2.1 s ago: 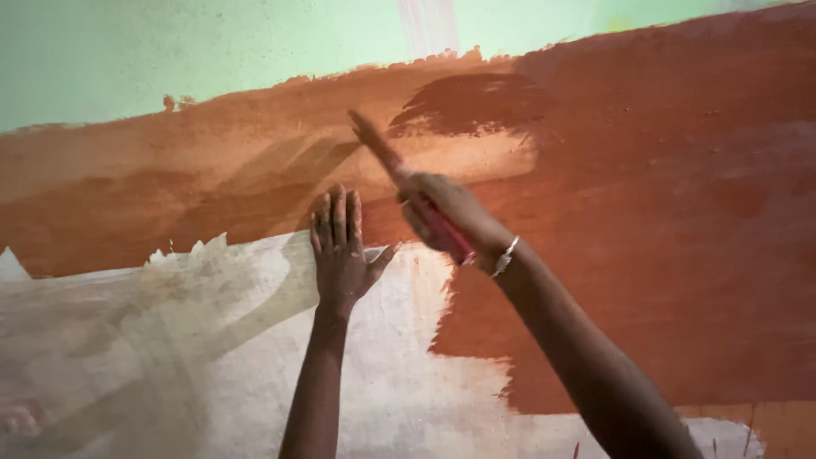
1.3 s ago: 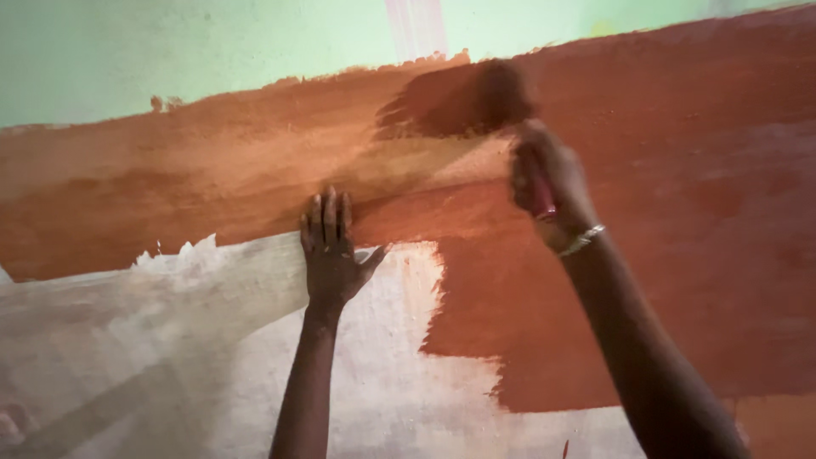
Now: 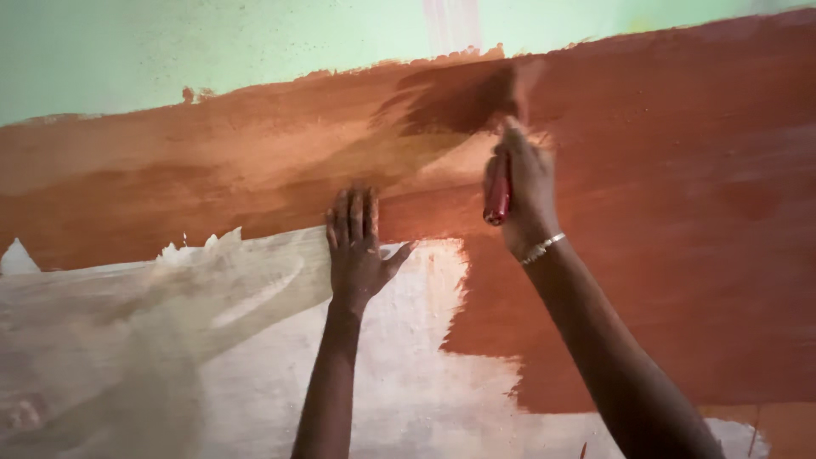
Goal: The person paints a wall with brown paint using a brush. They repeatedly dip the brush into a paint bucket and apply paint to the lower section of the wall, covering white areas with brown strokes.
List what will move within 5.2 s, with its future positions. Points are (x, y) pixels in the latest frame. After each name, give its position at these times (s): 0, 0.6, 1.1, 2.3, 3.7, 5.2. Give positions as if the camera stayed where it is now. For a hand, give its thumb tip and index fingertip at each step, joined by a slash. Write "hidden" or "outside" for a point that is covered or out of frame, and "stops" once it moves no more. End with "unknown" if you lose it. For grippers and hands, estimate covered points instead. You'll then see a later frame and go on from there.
paintbrush with red handle: (509, 138) (506, 120) (419, 141) (410, 127) (390, 178) (452, 115)
left hand: (416, 243)/(371, 189) (419, 239)/(371, 187) (420, 237)/(371, 185) (412, 233)/(364, 178) (408, 237)/(359, 180) (397, 226)/(343, 173)
right hand: (508, 121)/(500, 142) (504, 99)/(499, 127) (428, 131)/(421, 151) (409, 122)/(412, 138) (397, 165)/(392, 191) (434, 95)/(431, 124)

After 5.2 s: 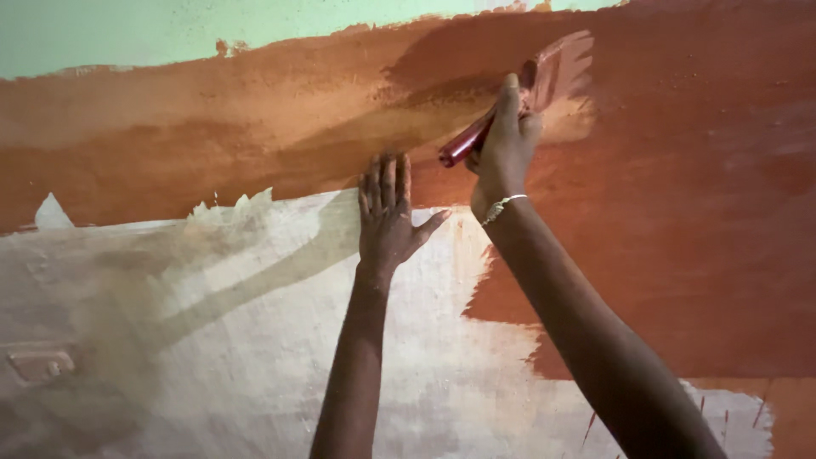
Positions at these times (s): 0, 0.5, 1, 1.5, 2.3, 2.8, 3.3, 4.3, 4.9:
paintbrush with red handle: (520, 102) (508, 116) (464, 118) (464, 143) (595, 105) (465, 143) (598, 92) (597, 135) (620, 149)
left hand: (449, 214)/(400, 157) (451, 222)/(406, 165) (450, 224)/(404, 168) (457, 230)/(414, 174) (474, 221)/(441, 175) (483, 220)/(451, 175) (504, 226)/(476, 174) (536, 267)/(512, 215) (571, 267)/(557, 212)
right hand: (503, 81)/(496, 111) (511, 87)/(499, 123) (476, 110)/(468, 122) (476, 136)/(469, 162) (600, 83)/(592, 111) (472, 127)/(467, 152) (588, 72)/(576, 93) (606, 127)/(598, 149) (629, 138)/(622, 159)

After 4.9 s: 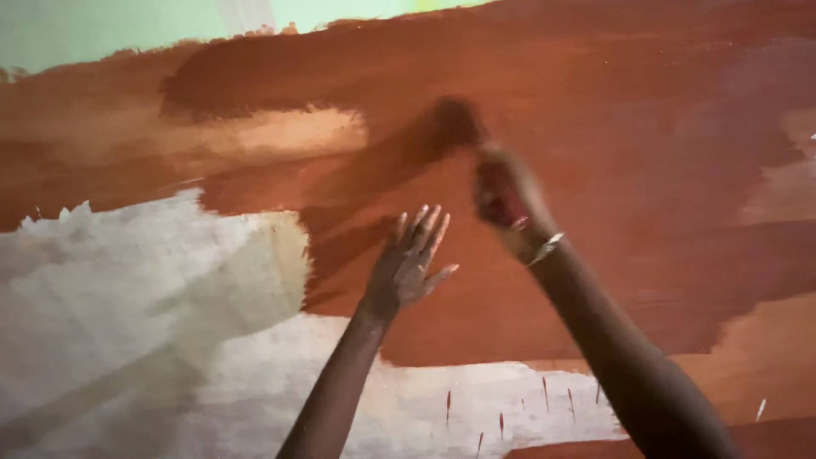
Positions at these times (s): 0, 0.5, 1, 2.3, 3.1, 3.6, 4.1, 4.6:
paintbrush with red handle: (486, 161) (437, 188) (492, 168) (494, 210) (560, 312) outside outside outside
left hand: (455, 268)/(442, 216) (441, 268)/(424, 216) (451, 270)/(437, 216) (397, 291)/(380, 242) (420, 357)/(405, 316) outside outside outside
right hand: (492, 151)/(487, 169) (438, 184)/(433, 202) (490, 167)/(491, 186) (492, 208)/(482, 226) (563, 312)/(543, 318) outside outside outside

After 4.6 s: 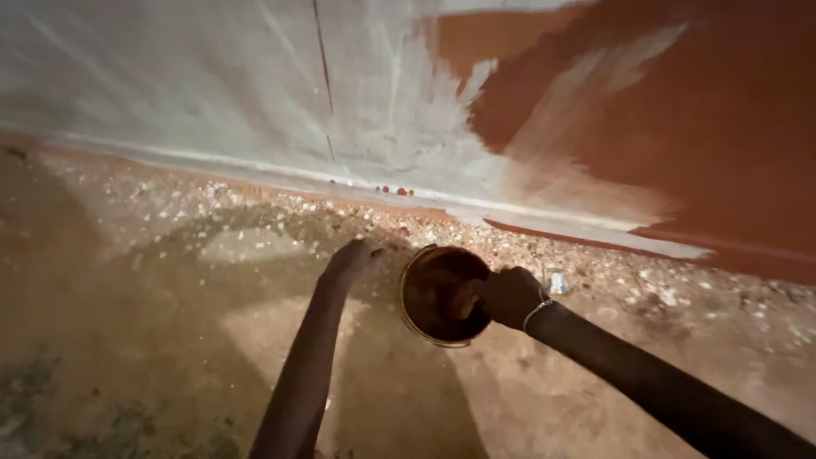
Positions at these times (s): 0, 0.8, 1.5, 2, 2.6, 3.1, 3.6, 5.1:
paintbrush with red handle: (485, 293) (524, 286) (507, 295) (544, 299) (515, 299) (550, 289) (499, 179) (557, 135)
left hand: (392, 257)/(390, 257) (404, 265)/(401, 271) (402, 264)/(399, 278) (390, 275)/(393, 283) (393, 275)/(391, 275) (391, 244)/(388, 242) (436, 198)/(433, 186) (506, 200)/(498, 179)
right hand: (483, 302)/(481, 301) (547, 292)/(539, 273) (517, 289)/(549, 308) (557, 296)/(578, 312) (536, 309)/(518, 297) (576, 303)/(561, 283) (528, 225)/(503, 220) (560, 175)/(554, 172)

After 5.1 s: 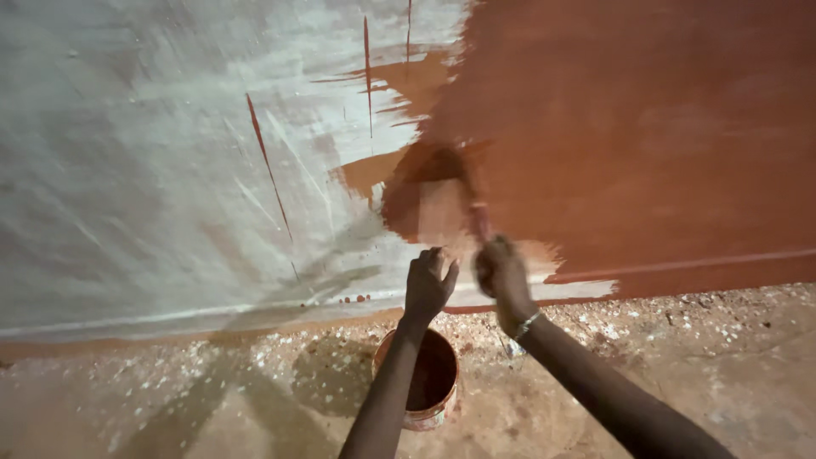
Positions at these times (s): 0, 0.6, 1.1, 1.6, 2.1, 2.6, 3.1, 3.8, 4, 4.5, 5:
paintbrush with red handle: (477, 214) (398, 252) (458, 213) (544, 185) (537, 184) (444, 189) (411, 204) (412, 195) (542, 159) (458, 159) (426, 183)
left hand: (454, 265)/(444, 249) (428, 265)/(422, 258) (437, 254)/(425, 240) (440, 254)/(433, 239) (446, 250)/(436, 224) (461, 258)/(450, 227) (452, 258)/(440, 226) (459, 257)/(444, 222) (453, 249)/(441, 211) (460, 257)/(447, 219) (466, 256)/(452, 217)
right hand: (485, 244)/(482, 241) (431, 275)/(425, 270) (466, 233)/(462, 233) (522, 211)/(521, 208) (526, 199)/(522, 204) (467, 211)/(466, 218) (439, 217)/(435, 225) (450, 207)/(440, 210) (527, 182)/(528, 177) (479, 189)/(472, 182) (466, 200)/(453, 192)

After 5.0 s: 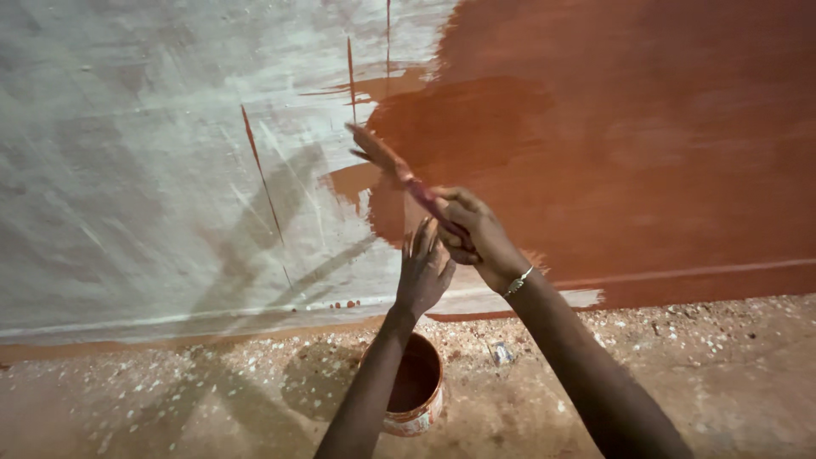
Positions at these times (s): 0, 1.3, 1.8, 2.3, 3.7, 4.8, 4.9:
paintbrush with red handle: (412, 185) (479, 190) (524, 188) (594, 187) (494, 220) (450, 177) (527, 174)
left hand: (454, 260)/(441, 221) (490, 257)/(482, 219) (494, 263)/(490, 226) (487, 263)/(480, 228) (420, 277)/(411, 245) (426, 260)/(416, 225) (429, 259)/(419, 225)
right hand: (449, 202)/(437, 195) (515, 206)/(499, 200) (533, 206)/(529, 202) (589, 207)/(590, 205) (479, 230)/(478, 226) (463, 197)/(457, 191) (512, 185)/(518, 179)

